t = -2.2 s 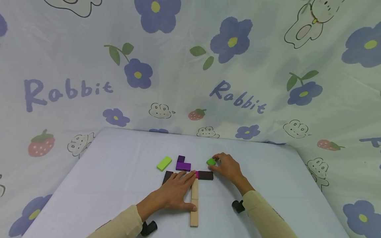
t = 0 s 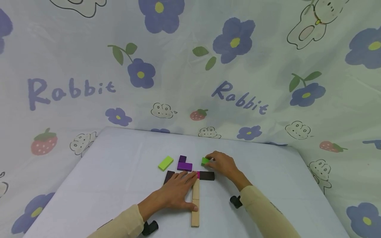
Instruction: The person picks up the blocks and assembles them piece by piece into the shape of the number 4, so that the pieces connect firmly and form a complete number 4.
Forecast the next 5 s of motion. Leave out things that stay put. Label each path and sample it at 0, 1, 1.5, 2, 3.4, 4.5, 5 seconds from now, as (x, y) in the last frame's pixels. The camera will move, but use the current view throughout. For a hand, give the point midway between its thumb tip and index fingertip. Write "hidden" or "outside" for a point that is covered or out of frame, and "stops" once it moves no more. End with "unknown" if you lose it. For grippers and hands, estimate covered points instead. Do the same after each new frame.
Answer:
small green square block: (205, 161) (198, 165) (196, 166) stops
right hand: (200, 163) (192, 167) (190, 168) (190, 168) (190, 169) (197, 167) (195, 171)

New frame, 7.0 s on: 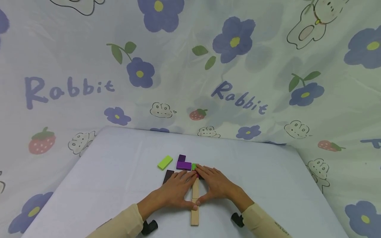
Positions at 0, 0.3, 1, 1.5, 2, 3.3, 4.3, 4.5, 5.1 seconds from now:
purple rectangular block: (184, 166) (184, 166) (184, 166) (184, 166) (184, 166) (188, 168) (189, 173) stops

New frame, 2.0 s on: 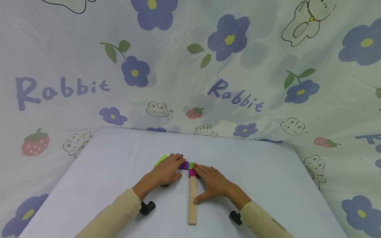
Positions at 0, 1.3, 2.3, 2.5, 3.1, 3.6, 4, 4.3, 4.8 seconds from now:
purple rectangular block: (184, 165) (185, 167) (186, 172) stops

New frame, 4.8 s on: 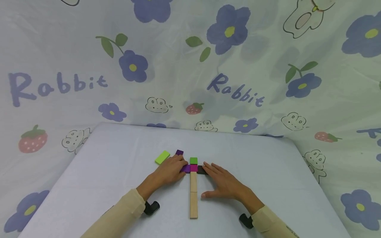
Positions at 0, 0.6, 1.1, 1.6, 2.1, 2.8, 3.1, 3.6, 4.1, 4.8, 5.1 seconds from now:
small green square block: (193, 161) (193, 161) (193, 161) (193, 161) (193, 161) (193, 161) (193, 161) (194, 160) (194, 160) (190, 157) (188, 155)
left hand: (180, 170) (180, 170) (179, 170) (177, 159) (178, 156) (182, 156) (187, 159) (188, 160) (189, 160) (185, 158) (182, 156)

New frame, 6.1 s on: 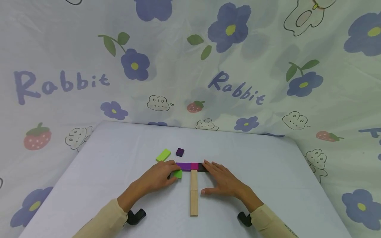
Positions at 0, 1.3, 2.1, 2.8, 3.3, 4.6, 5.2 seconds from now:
small green square block: (178, 174) (172, 165) stops
left hand: (172, 176) (165, 167) (166, 168) (165, 168) (164, 167) (150, 171) (150, 170)

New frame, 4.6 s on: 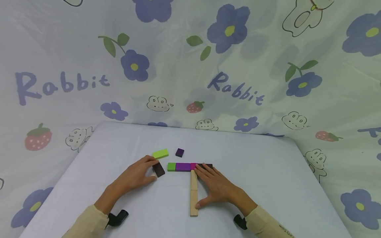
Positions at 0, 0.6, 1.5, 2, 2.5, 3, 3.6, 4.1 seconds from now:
dark brown rectangular block: (158, 169) (158, 169) (157, 168) (160, 162) (175, 154) (187, 153) (193, 156) (194, 157)
left hand: (150, 171) (150, 170) (150, 170) (152, 164) (168, 155) (181, 154) (188, 156) (188, 157)

